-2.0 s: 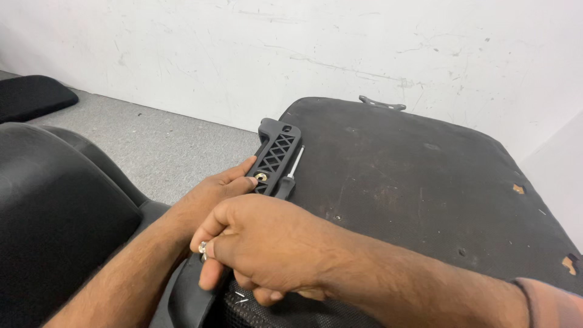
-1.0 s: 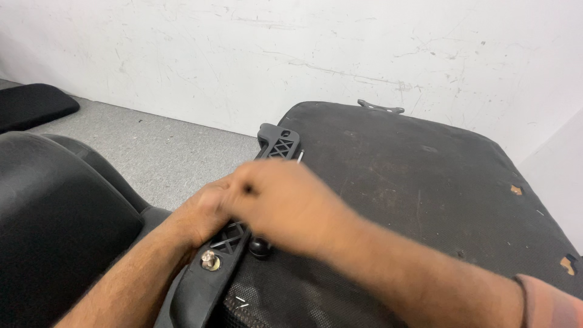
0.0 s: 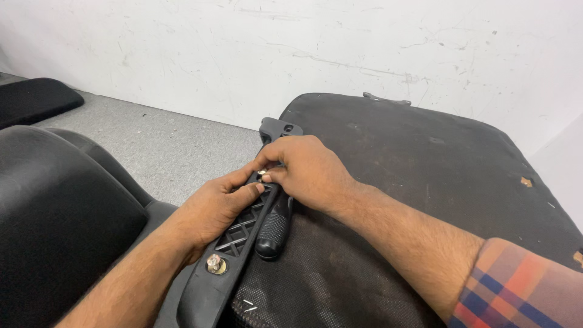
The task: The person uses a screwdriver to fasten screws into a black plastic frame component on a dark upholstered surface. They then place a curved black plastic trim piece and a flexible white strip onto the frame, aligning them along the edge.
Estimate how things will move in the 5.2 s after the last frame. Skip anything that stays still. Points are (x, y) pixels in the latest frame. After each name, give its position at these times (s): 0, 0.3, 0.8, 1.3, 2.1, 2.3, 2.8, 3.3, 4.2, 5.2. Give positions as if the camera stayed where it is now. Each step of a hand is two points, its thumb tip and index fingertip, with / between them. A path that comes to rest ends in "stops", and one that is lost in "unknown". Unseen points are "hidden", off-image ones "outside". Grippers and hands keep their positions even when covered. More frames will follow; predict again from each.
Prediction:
black plastic lattice armrest bracket: (255, 202) (255, 196) (267, 179) (268, 197) (268, 197) (268, 197) (268, 197) (268, 197) (268, 197) (268, 182)
metal screw: (262, 173) (292, 138) (437, 129) (468, 145) outside outside outside hidden hidden hidden
metal screw: hidden hidden hidden hidden hidden outside outside (575, 317) (334, 119) (284, 144)
metal screw: hidden hidden hidden hidden hidden hidden hidden hidden (356, 128) (320, 137)
left hand: (259, 186)/(261, 171) (258, 185)/(253, 169) (279, 166)/(261, 171) (344, 169)/(317, 139) outside outside outside outside outside (279, 192)/(264, 162)
right hand: (264, 174)/(260, 170) (294, 138)/(288, 133) (447, 125)/(438, 125) (479, 141)/(471, 139) outside outside outside outside (335, 114)/(327, 105) (286, 146)/(280, 136)

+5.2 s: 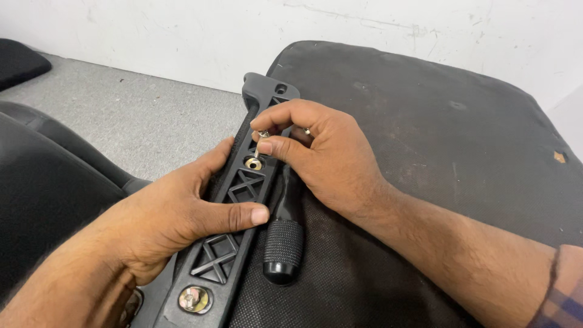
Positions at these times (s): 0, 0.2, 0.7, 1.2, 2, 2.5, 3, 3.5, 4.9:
black plastic lattice armrest bracket: (246, 187) (247, 188) (240, 193) (227, 222) (235, 222) (233, 220) (233, 211) (234, 205) (232, 206)
metal screw: (261, 144) (254, 155) (242, 172) hidden hidden hidden hidden (233, 198) (233, 198)
metal screw: (308, 132) hidden hidden hidden hidden hidden (338, 117) (276, 109) (271, 117)
left hand: (256, 206)/(242, 159) (261, 207)/(258, 159) (258, 213)/(252, 162) (259, 190)/(254, 157) (260, 192)/(231, 168) (256, 190)/(237, 168) (247, 184)/(243, 180) (268, 206)/(257, 176) (253, 203)/(240, 174)
right hand: (263, 145)/(256, 132) (253, 155)/(244, 145) (241, 170)/(238, 161) (237, 181)/(265, 180) (233, 178)/(244, 180) (238, 182)/(237, 181) (330, 117)/(327, 98) (276, 96)/(274, 86) (265, 107)/(282, 95)

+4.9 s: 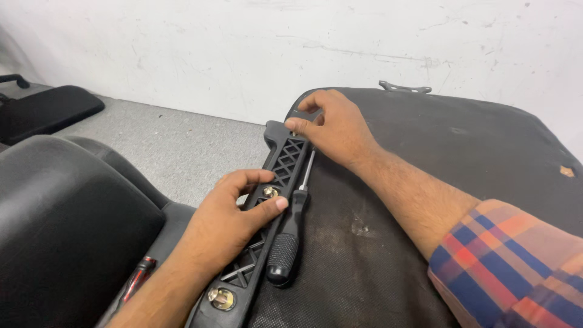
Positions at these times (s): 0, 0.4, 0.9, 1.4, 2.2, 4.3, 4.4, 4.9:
black plastic lattice armrest bracket: (262, 205) (264, 191) (280, 176) (274, 191) (272, 201) (296, 154) stops
black-handled screwdriver: (291, 223) (293, 208) (313, 51) (249, 71) (234, 86) (243, 95) (243, 94) (246, 100)
metal screw: (215, 295) (215, 295) (215, 295) (252, 216) (260, 219) (253, 219) (253, 219) hidden
metal screw: (295, 132) (326, 105) stops
left hand: (281, 201)/(269, 179) (263, 197)/(256, 185) (264, 150)/(287, 178) (236, 216)/(246, 203) (258, 212)/(261, 201) (190, 218)/(188, 221) (189, 217)/(187, 220) (248, 211)/(245, 197)
right hand: (291, 125)/(305, 115) (309, 204)/(289, 191) (317, 96)/(315, 70) (247, 117)/(258, 79) (228, 144)/(242, 95) (252, 194)/(242, 183) (253, 194)/(243, 183) (250, 201)/(246, 191)

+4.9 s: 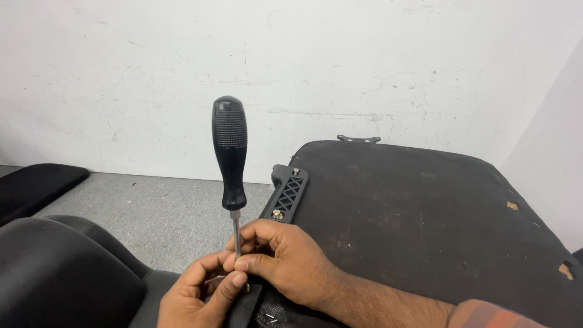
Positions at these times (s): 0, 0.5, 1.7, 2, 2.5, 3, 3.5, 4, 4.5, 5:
black-handled screwdriver: (232, 178) (211, 184) (216, 183) (223, 179) (211, 174) (213, 182) (218, 176) (223, 183) (234, 178) (232, 184)
left hand: (236, 271)/(232, 257) (247, 277)/(247, 271) (248, 279)/(245, 265) (249, 277)/(245, 270) (246, 275)/(243, 267) (249, 279)/(245, 269) (247, 281)/(242, 272) (248, 282)/(239, 267) (247, 279)/(240, 269) (249, 282)/(233, 268)

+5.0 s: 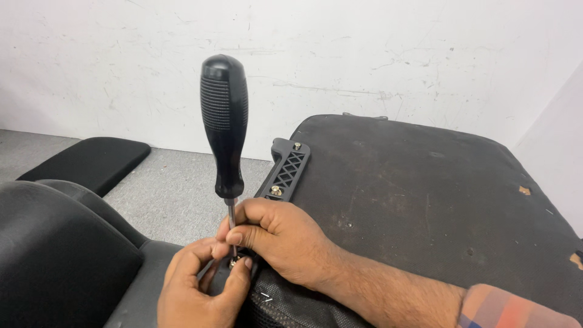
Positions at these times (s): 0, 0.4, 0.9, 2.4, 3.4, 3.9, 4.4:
black plastic lattice armrest bracket: (274, 197) (276, 195) (280, 190) (259, 227) (266, 211) (258, 226) (262, 218)
black-handled screwdriver: (227, 159) (204, 165) (214, 169) (208, 162) (217, 143) (206, 154) (220, 147)
metal screw: (236, 261) hidden hidden (235, 265) (244, 241) stops
left hand: (243, 262)/(227, 248) (241, 263)/(232, 247) (244, 256)/(237, 252) (233, 273)/(230, 258) (240, 244)/(244, 236) (245, 246)/(242, 234) (239, 248)/(241, 233)
right hand: (231, 233)/(226, 239) (216, 243)/(236, 240) (212, 239)/(226, 208) (202, 170)/(187, 53) (208, 160)/(206, 48) (206, 175)/(182, 60) (212, 160)/(191, 46)

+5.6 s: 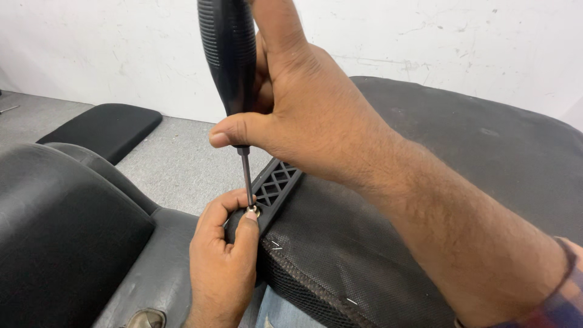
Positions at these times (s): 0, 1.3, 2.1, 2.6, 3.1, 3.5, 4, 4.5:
black plastic lattice armrest bracket: (278, 179) (276, 185) (274, 187) (272, 190) (271, 192) (273, 189) stops
left hand: (249, 217)/(250, 203) (271, 238)/(246, 207) (257, 217)/(248, 214) (256, 218)/(246, 211) (257, 220)/(247, 213) (266, 235)/(247, 202) stops
right hand: (219, 130)/outside (227, 124)/outside (225, 120)/outside (234, 120)/outside (227, 129)/outside (224, 132)/outside (229, 115)/outside (225, 119)/outside

